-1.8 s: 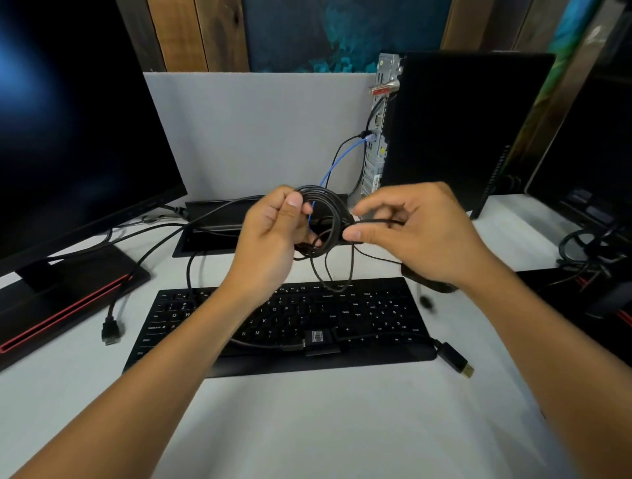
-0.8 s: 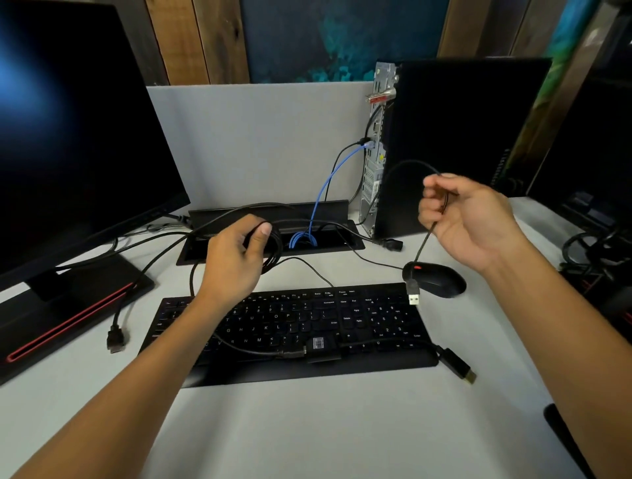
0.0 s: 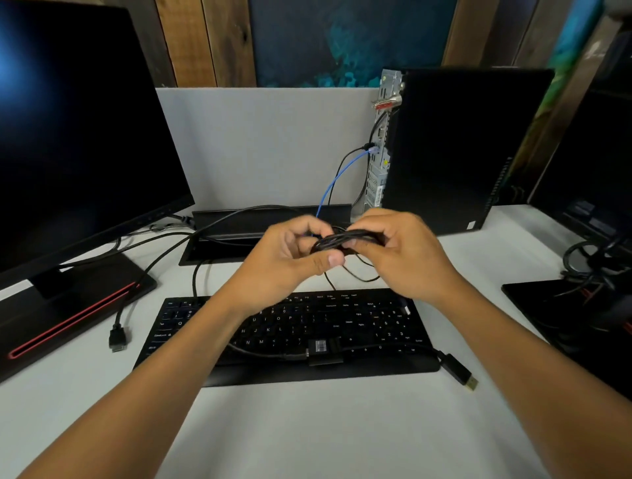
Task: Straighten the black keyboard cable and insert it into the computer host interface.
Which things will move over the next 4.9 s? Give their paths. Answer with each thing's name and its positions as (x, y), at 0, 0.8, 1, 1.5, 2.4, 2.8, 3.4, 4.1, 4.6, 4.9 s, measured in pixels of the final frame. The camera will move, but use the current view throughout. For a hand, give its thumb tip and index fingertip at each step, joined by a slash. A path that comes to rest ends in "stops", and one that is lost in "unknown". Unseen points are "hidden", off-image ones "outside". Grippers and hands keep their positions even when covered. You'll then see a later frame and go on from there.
black keyboard USB cable: (343, 238) (265, 242) (272, 247) (309, 260) (327, 260) (333, 247) (330, 237) (279, 223) (325, 233) (338, 242)
left hand: (342, 257)/(335, 240) (231, 226)/(236, 248) (240, 235)/(241, 256) (276, 239)/(277, 256) (297, 238)/(303, 253) (314, 237)/(323, 251) (293, 230)/(302, 240) (243, 209)/(249, 218) (293, 208)/(292, 228) (306, 213)/(312, 236)
right hand: (347, 241)/(337, 242) (458, 188)/(450, 208) (431, 210)/(429, 244) (368, 213)/(349, 227) (338, 247)/(336, 252) (347, 242)/(339, 253) (322, 284)/(317, 260) (459, 262)/(465, 271) (336, 281)/(329, 235) (330, 266)/(318, 269)

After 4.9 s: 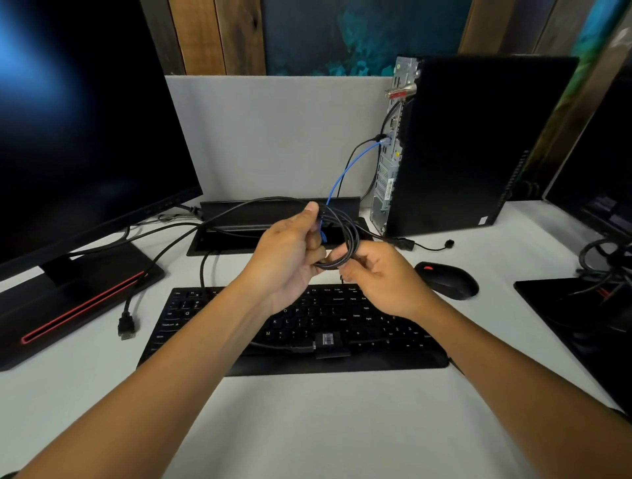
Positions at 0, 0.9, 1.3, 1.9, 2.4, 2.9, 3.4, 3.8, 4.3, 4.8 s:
black keyboard USB cable: (348, 235) (330, 231) (296, 218) (271, 212) (292, 223) (334, 242) (328, 238) (337, 230) (325, 227) (261, 214)
left hand: (315, 205)/(321, 228) (301, 216)/(309, 228) (264, 204)/(278, 216) (235, 200)/(251, 211) (259, 213)/(274, 222) (301, 224)/(317, 237) (292, 223)/(309, 236) (313, 227)/(332, 240) (282, 219)/(300, 226) (222, 216)/(239, 219)
right hand: (338, 259)/(327, 262) (390, 221)/(405, 245) (418, 235)/(422, 252) (448, 229)/(455, 254) (421, 196)/(417, 194) (377, 197)/(373, 195) (361, 214)/(360, 210) (346, 240)/(342, 253) (349, 266)/(340, 234) (383, 253)/(416, 279)

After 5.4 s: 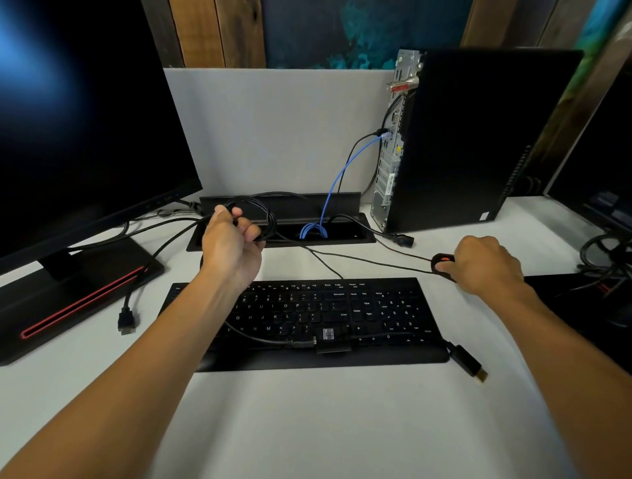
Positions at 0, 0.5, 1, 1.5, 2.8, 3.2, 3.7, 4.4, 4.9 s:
black keyboard USB cable: (268, 215) (263, 209) (298, 232) (311, 238) (333, 240) (339, 238) (342, 211) (325, 210) (319, 209)
left hand: (219, 209)/(240, 213) (256, 209)/(263, 210) (299, 237)/(295, 241) (303, 253)/(307, 246) (330, 257)/(304, 251) (262, 178)/(267, 190) (267, 27)/(279, 44) (341, 95)/(347, 108) (325, 120)/(335, 127)
right hand: (442, 263)/(467, 268) (441, 179)/(466, 195) (463, 165)/(459, 169) (455, 171)/(447, 179) (342, 262)/(333, 244) (353, 245)/(351, 244) (359, 221)/(356, 228) (340, 224)/(337, 222) (315, 225)/(327, 234)

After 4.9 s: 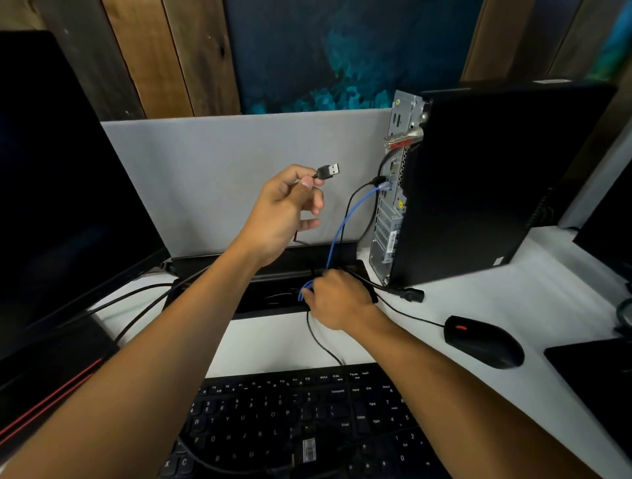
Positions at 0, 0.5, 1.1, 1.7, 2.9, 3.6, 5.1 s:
black keyboard USB cable: (310, 277) (319, 276) (327, 278) (330, 276) (317, 279) (317, 269) (340, 273)
black power cord: (383, 287) (383, 287) (383, 287) (383, 287) (368, 280) (375, 284) (374, 282)
left hand: (311, 180)/(324, 189) (356, 178)/(362, 189) (370, 183)/(370, 187) (370, 184)/(377, 188) (318, 296)/(317, 304) (341, 286)/(342, 296) (337, 277)/(336, 289)
right hand: (306, 287)/(321, 293) (358, 231)/(364, 244) (429, 112)/(430, 89) (421, 117)/(428, 92) (383, 312)/(373, 299) (383, 307)/(372, 302) (386, 305)/(373, 303)

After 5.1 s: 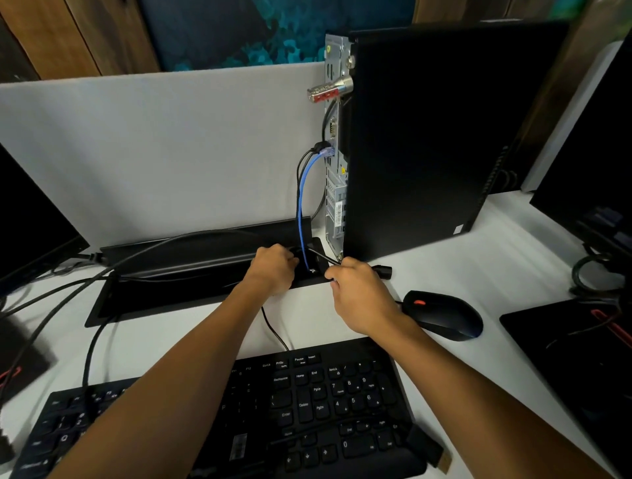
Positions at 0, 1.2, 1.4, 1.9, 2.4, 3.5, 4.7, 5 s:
black keyboard USB cable: (294, 253) (298, 247) (294, 249) (269, 330) stops
black power cord: (328, 259) (324, 257) (320, 255) (326, 256) (318, 251) (251, 214) (312, 247) (315, 242)
left hand: (292, 257)/(293, 270) (311, 255)/(298, 270) (294, 259)/(282, 265) (283, 252)/(297, 238) (285, 251)/(304, 238) (254, 226)/(246, 235) (330, 249)/(322, 237) (329, 240)/(323, 228)
right hand: (341, 283)/(328, 282) (336, 284)/(329, 275) (332, 279)/(337, 266) (353, 268)/(349, 259) (336, 255)/(345, 263) (303, 240)/(309, 230) (337, 74)/(361, 18) (338, 77)/(361, 24)

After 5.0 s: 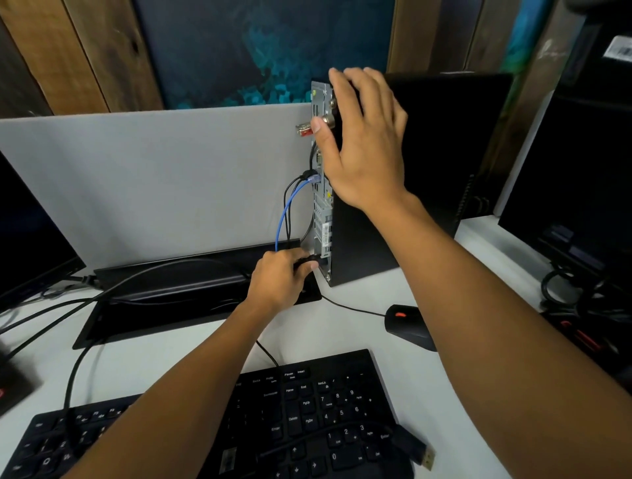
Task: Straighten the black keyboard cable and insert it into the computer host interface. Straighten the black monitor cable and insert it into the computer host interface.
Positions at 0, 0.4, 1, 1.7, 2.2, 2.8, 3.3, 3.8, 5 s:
black power cord: (304, 261) (305, 260) (312, 262) (311, 258) (274, 282) stops
black monitor HDMI cable: (143, 271) (143, 271) (143, 271) (143, 271) (143, 271) (143, 271) (120, 302) (190, 263) (173, 258)
left hand: (317, 259)/(312, 249) (314, 257)/(311, 258) (318, 263)/(309, 272) (325, 258)/(317, 264) (240, 292)/(246, 291) (177, 292)/(181, 264) (173, 281)/(184, 278) (97, 337)/(96, 352) (161, 334)/(173, 306)
right hand: (322, 116)/(341, 75) (319, 116)/(337, 78) (316, 117)/(338, 79) (308, 118)/(332, 82) (307, 253)/(308, 239) (271, 301)/(263, 281) (211, 306)/(203, 259) (291, 244)/(293, 262) (198, 325)/(179, 318)

